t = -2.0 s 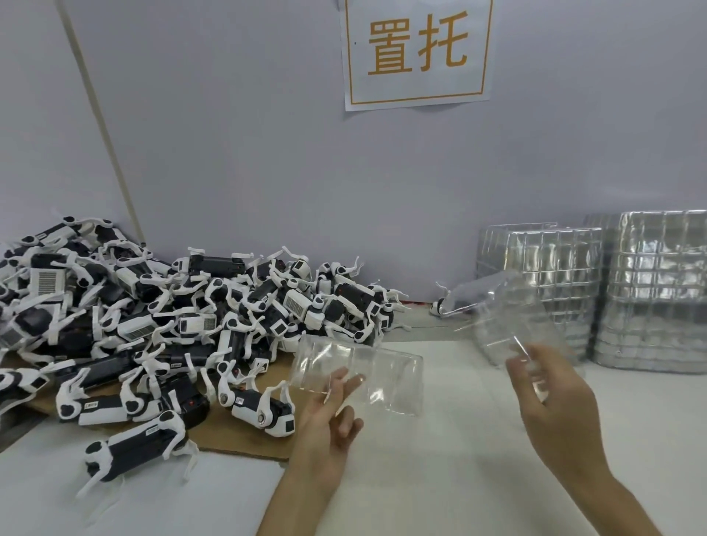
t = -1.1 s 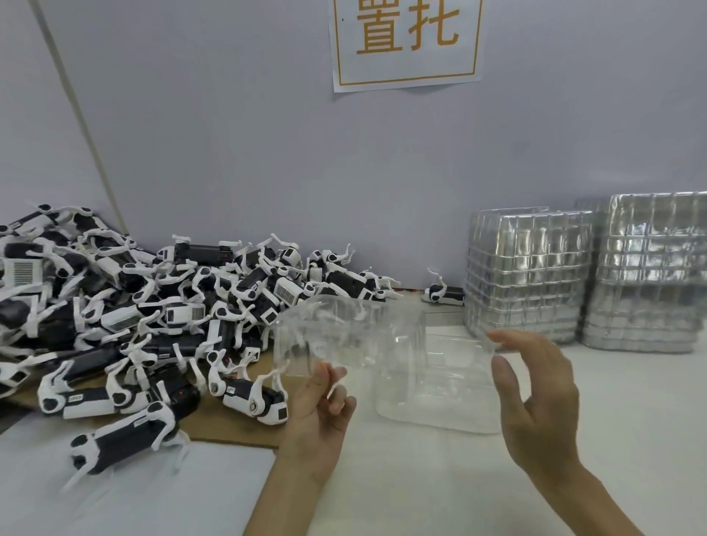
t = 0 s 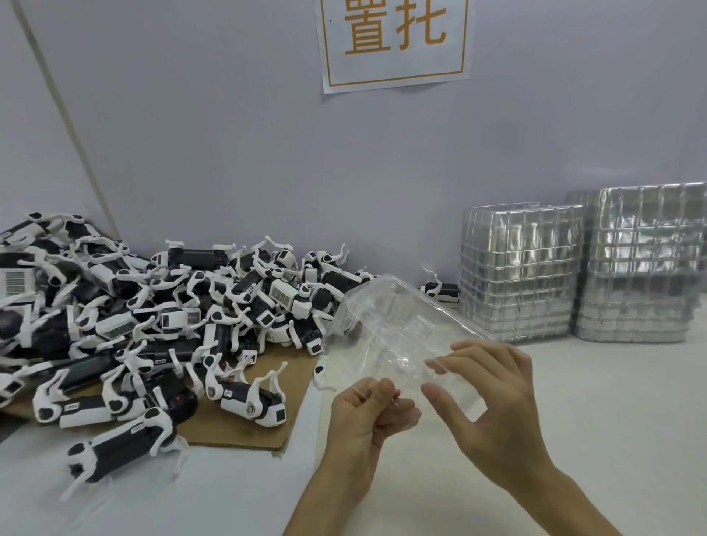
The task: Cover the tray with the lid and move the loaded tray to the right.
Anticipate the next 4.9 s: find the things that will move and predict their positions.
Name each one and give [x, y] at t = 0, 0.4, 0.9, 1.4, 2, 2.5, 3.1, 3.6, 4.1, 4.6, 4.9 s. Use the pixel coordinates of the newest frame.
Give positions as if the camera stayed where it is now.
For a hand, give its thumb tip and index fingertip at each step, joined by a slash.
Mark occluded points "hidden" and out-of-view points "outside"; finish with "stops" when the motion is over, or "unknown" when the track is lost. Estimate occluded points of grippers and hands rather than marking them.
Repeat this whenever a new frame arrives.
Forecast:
clear plastic tray: [407, 348] [419, 352] [294, 327] [310, 326] [386, 349] [417, 434] [442, 427] stops
clear plastic tray: hidden [458, 277] [443, 307] [422, 338] stops
black and white robot dog: [249, 400] [249, 400] [249, 400] [249, 400] [249, 400] [249, 400] [249, 400] [260, 395] [358, 339] [399, 352] [416, 344]
left hand: [407, 393]/[403, 401] [395, 387]/[389, 400] [257, 360]/[283, 372] [284, 357]/[297, 363] [339, 364]/[346, 383] [373, 382]/[383, 400] [300, 376]/[294, 369] [259, 388]/[262, 374] [342, 362]/[337, 364] [358, 386]/[350, 361] [381, 384]/[371, 367]
right hand: [424, 381]/[429, 365] [509, 325]/[507, 323] [472, 346]/[467, 329] [446, 351]/[438, 319] [441, 334]/[417, 315] [473, 363]/[443, 357] [478, 365]/[477, 358] [480, 365]/[471, 366] [425, 397]/[421, 356] [424, 399]/[421, 346] [447, 369]/[451, 332]

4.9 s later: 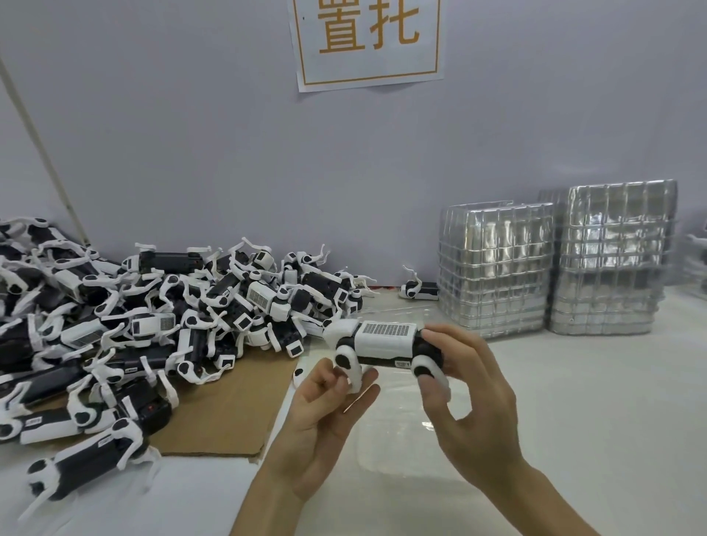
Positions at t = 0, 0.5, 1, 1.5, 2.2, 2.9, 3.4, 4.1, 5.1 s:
clear plastic tray: [418, 425] [418, 425] [421, 423] [419, 422] [389, 375] [393, 383] [387, 377] [404, 423] [556, 387]
black and white robot dog: [383, 345] [447, 331] [422, 381] [415, 386] [389, 368] [389, 372] [386, 371] [402, 400] [546, 365]
left hand: [354, 386]/[346, 368] [375, 395]/[376, 373] [373, 394]/[381, 373] [376, 393]/[373, 366] [378, 395]/[330, 352] [382, 411]/[337, 353] [382, 394]/[328, 350] [361, 396]/[350, 366] [338, 383]/[350, 371]
right hand: [420, 369]/[424, 331] [465, 332]/[472, 324] [437, 373]/[441, 374] [452, 352]/[461, 345] [426, 360]/[437, 326] [429, 372]/[433, 333] [425, 370]/[439, 338] [389, 405]/[380, 372] [446, 365]/[469, 340]

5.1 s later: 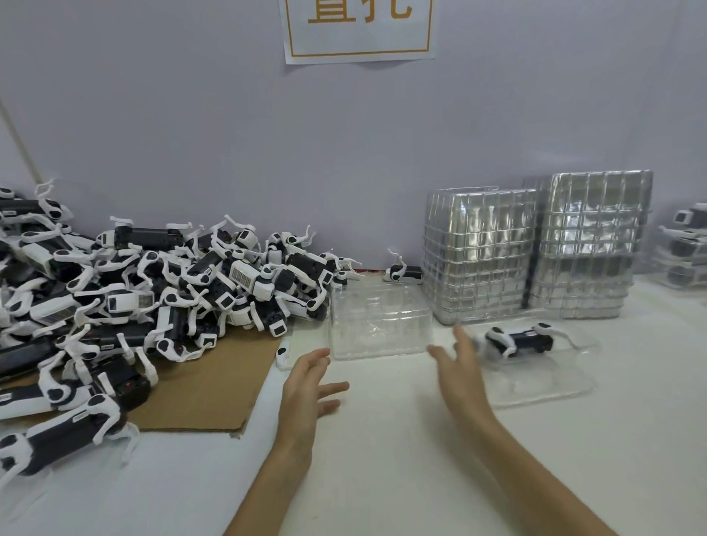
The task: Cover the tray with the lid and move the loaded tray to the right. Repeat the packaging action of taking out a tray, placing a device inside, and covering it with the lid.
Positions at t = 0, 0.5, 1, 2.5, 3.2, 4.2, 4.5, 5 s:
clear plastic tray: [530, 362] [683, 330] hidden hidden hidden hidden hidden hidden
clear plastic tray: [380, 318] [380, 318] [377, 321] [406, 311] [383, 413] [385, 416] [371, 423] [366, 427]
clear plastic tray: [380, 322] [380, 322] [378, 323] [275, 308] [337, 286] [373, 321] [382, 320] [382, 320]
black and white robot dog: [521, 341] [692, 328] hidden hidden hidden hidden hidden hidden
black and white robot dog: [250, 280] [250, 280] [250, 280] [250, 280] [250, 280] [250, 280] [250, 280] [250, 265]
left hand: [321, 360]/[333, 349] [324, 364]/[334, 351] [328, 377]/[342, 370] [265, 341]/[267, 334] [341, 354]/[348, 345] [331, 385]/[338, 357] [329, 381]/[336, 358] [327, 378]/[336, 361]
right hand: [427, 344]/[450, 321] [484, 342]/[496, 314] [383, 334]/[379, 313] [426, 354]/[416, 334] [384, 364]/[397, 309] [373, 303]/[365, 299] [281, 293]/[280, 263] [260, 279]/[256, 255]

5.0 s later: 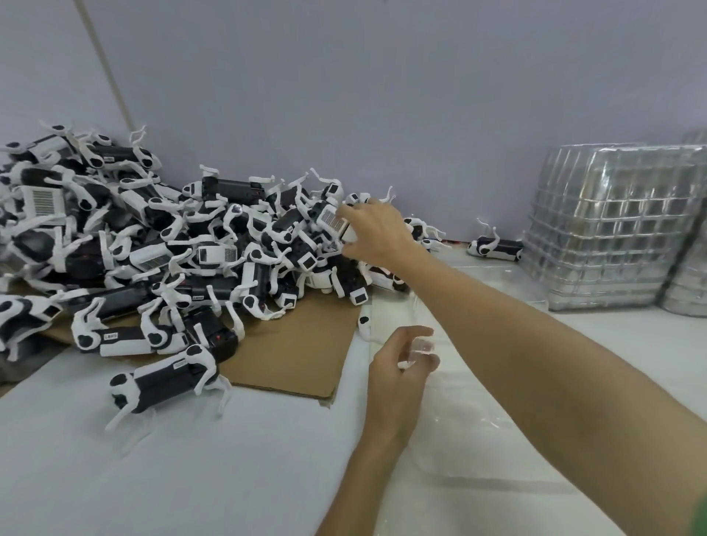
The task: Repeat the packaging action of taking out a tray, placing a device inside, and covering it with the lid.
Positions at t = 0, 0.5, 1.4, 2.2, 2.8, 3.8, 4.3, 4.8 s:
clear plastic tray: [481, 420] [511, 412] [555, 442] [568, 458] [682, 521] [682, 521] [662, 510] [664, 507]
black and white robot dog: [337, 224] [394, 189] [583, 338] [661, 318] [679, 325] [619, 358] [592, 382] [568, 411]
left hand: [433, 358]/[439, 340] [437, 361]/[443, 335] [526, 356]/[505, 326] [459, 371]/[467, 350] [409, 320]/[425, 331] [441, 357]/[461, 340] [454, 366]/[475, 346] [476, 364]/[482, 350]
right hand: [345, 241]/[342, 214] [432, 173]/[416, 175] [660, 333]/[595, 316] [600, 346]/[646, 314] [641, 327]/[656, 306] [583, 364]/[603, 322] [561, 393]/[558, 347] [545, 413]/[531, 374]

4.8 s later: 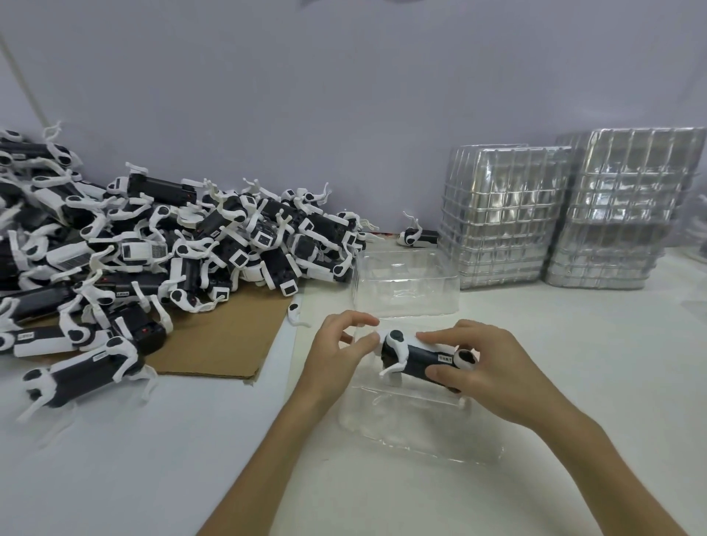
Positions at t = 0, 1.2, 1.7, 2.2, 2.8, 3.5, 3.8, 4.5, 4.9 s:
clear plastic tray: [422, 398] [414, 319] [415, 322] [413, 322] [414, 333] [410, 365] [433, 361] [510, 361] [582, 345]
black and white robot dog: [425, 359] [411, 314] [413, 315] [415, 313] [413, 323] [413, 340] [427, 341] [493, 343] [564, 325]
left hand: [376, 334]/[380, 322] [398, 339]/[351, 276] [394, 347]/[348, 278] [398, 343]/[347, 279] [387, 314]/[345, 284] [354, 320]/[352, 311] [367, 326]/[370, 315] [362, 343]/[382, 331] [331, 339]/[347, 330]
right hand: [426, 368]/[414, 337] [444, 324]/[457, 285] [441, 321]/[470, 279] [457, 313]/[478, 280] [447, 322]/[469, 287] [437, 335]/[425, 306] [439, 337]/[426, 323] [360, 374]/[362, 316] [466, 313]/[485, 291]

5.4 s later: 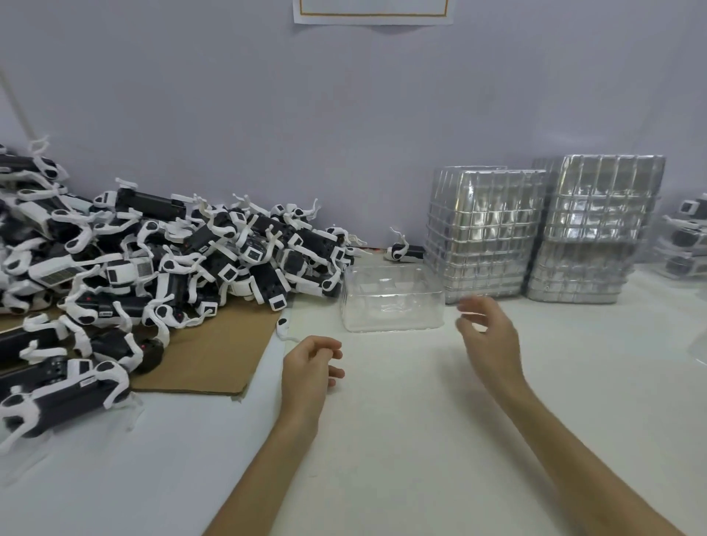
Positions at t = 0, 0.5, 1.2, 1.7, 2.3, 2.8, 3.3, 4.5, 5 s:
clear plastic tray: [392, 298] [385, 289] [375, 307] [375, 307] [463, 276] [419, 341] [391, 295] stops
clear plastic tray: hidden hidden [374, 310] [373, 309] [305, 299] [295, 315] [300, 300] [371, 381] [384, 369]
black and white robot dog: [268, 285] [268, 285] [268, 285] [268, 285] [268, 285] [268, 285] [268, 285] [268, 285] [267, 268]
left hand: [324, 356]/[340, 350] [340, 347]/[343, 344] [375, 344]/[388, 343] [382, 347]/[365, 358] [263, 314]/[278, 319] [248, 332]/[252, 344] [257, 325]/[258, 341] [272, 336]/[275, 332] [292, 276]/[275, 250]
right hand: [462, 322]/[458, 302] [391, 312]/[396, 305] [381, 343]/[382, 329] [383, 341]/[380, 328] [472, 289]/[473, 274] [429, 360]/[417, 330] [437, 349]/[423, 323] [419, 348]/[416, 312] [446, 315]/[456, 289]

